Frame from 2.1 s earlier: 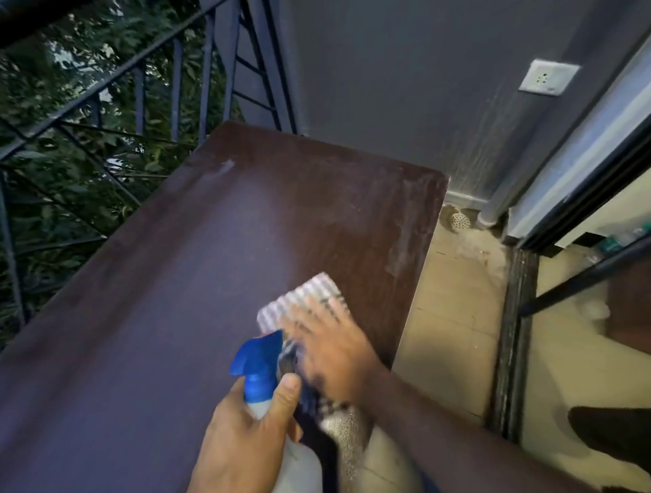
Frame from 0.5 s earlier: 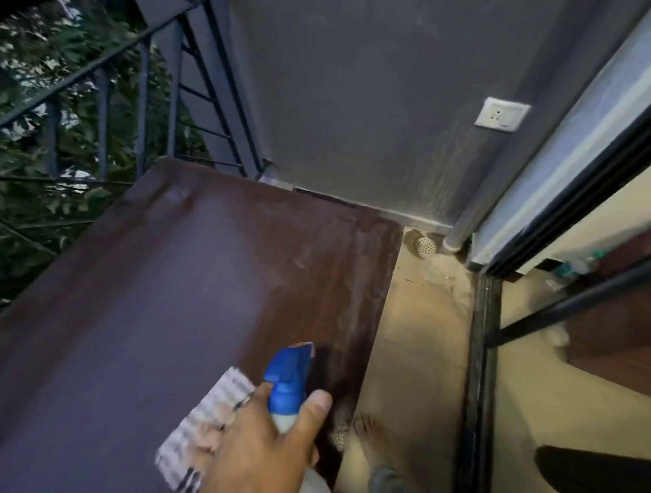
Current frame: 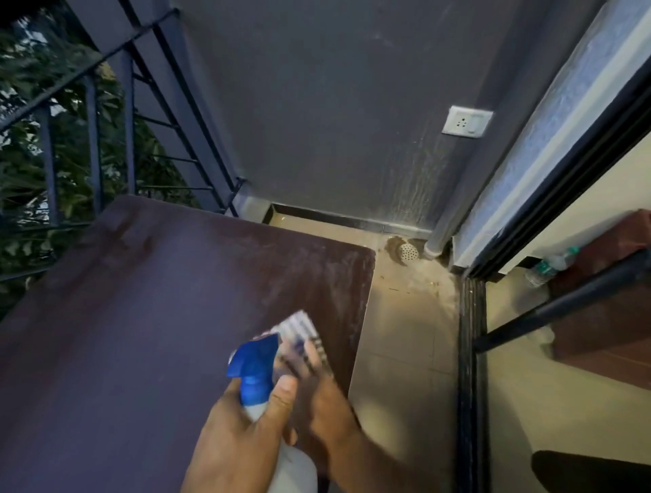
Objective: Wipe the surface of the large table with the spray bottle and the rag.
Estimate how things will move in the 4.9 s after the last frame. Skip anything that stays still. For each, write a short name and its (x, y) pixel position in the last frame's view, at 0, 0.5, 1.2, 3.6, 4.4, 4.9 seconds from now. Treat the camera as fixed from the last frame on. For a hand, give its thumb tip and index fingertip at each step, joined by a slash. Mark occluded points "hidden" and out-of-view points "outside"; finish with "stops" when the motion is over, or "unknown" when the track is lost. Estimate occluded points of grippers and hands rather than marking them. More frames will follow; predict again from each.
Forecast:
spray bottle with blue nozzle: (275, 437) (287, 367) (234, 359) (282, 361) outside outside
checked rag: (297, 351) (311, 310) (314, 287) (338, 277) (262, 332) outside
left hand: (287, 371)/(285, 396) (297, 313)/(295, 341) (239, 306)/(245, 342) (298, 304)/(291, 336) outside outside
right hand: (310, 346)/(314, 312) (244, 232)/(241, 201) (303, 291)/(296, 260) (322, 278)/(320, 247) (250, 336)/(240, 305) outside

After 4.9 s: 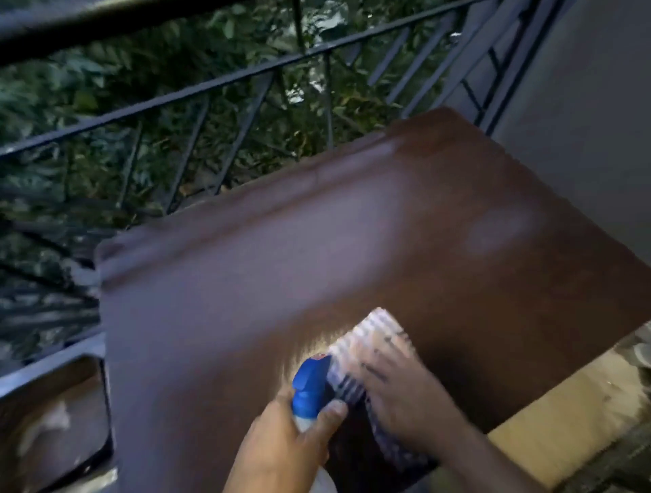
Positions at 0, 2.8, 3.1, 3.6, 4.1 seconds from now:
spray bottle with blue nozzle: (308, 442) (405, 263) (459, 204) (463, 188) (455, 187)
checked rag: (378, 376) (435, 317) (490, 264) (450, 137) (477, 168)
left hand: (340, 403)/(328, 374) (415, 223)/(405, 251) (467, 147)/(460, 180) (469, 139)/(457, 165) (457, 154)/(445, 177)
right hand: (375, 396)/(344, 358) (341, 361)/(334, 354) (499, 339)/(480, 348) (444, 132)/(437, 112) (468, 164)/(458, 147)

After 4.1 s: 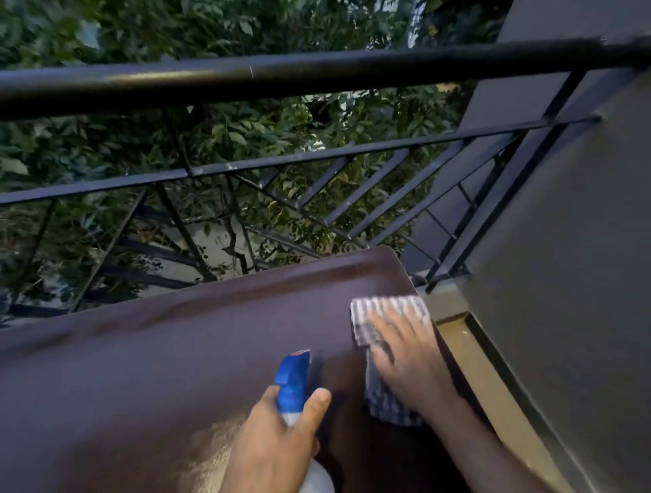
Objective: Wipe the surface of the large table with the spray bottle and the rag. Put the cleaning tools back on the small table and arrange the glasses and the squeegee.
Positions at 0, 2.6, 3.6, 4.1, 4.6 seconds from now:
spray bottle with blue nozzle: (298, 442) outside outside outside outside
checked rag: (391, 356) outside outside outside outside
right hand: (378, 348)/(375, 315) outside outside outside outside

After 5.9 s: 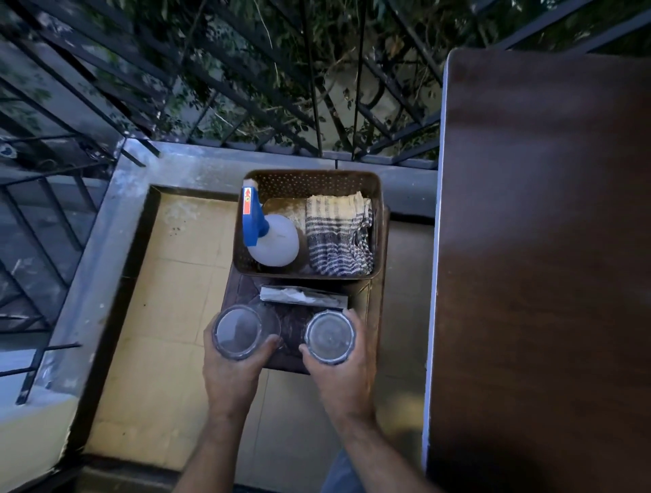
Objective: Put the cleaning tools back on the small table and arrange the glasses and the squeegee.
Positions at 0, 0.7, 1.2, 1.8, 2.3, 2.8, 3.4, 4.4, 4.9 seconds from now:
clear drinking glass: (242, 330) (304, 277) (645, 259) outside outside outside outside stops
clear drinking glass: (330, 335) (468, 270) outside outside outside outside outside stops
left hand: (277, 339)/(232, 312) (368, 298)/(296, 260) outside outside outside outside outside (279, 291)/(246, 258) (274, 309)/(265, 282)
right hand: (301, 348)/(346, 310) (442, 297)/(500, 238) outside outside outside outside outside (403, 252)/(391, 231) (344, 313)/(345, 286)

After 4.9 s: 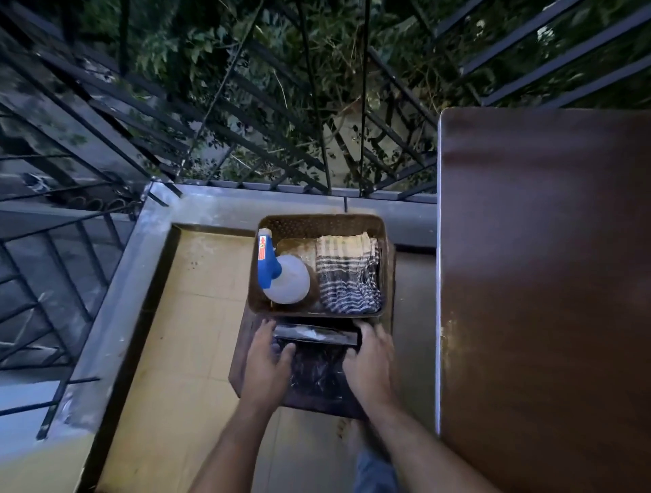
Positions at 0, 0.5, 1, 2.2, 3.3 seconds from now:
flat metal holder with white napkins (squeegee): (315, 334) (308, 335) (314, 334) outside outside
left hand: (287, 346)/(278, 320) (287, 343)/(289, 324) (286, 348)/(287, 318) outside outside
right hand: (354, 350)/(354, 323) (331, 346)/(326, 325) (348, 357)/(330, 313) outside outside

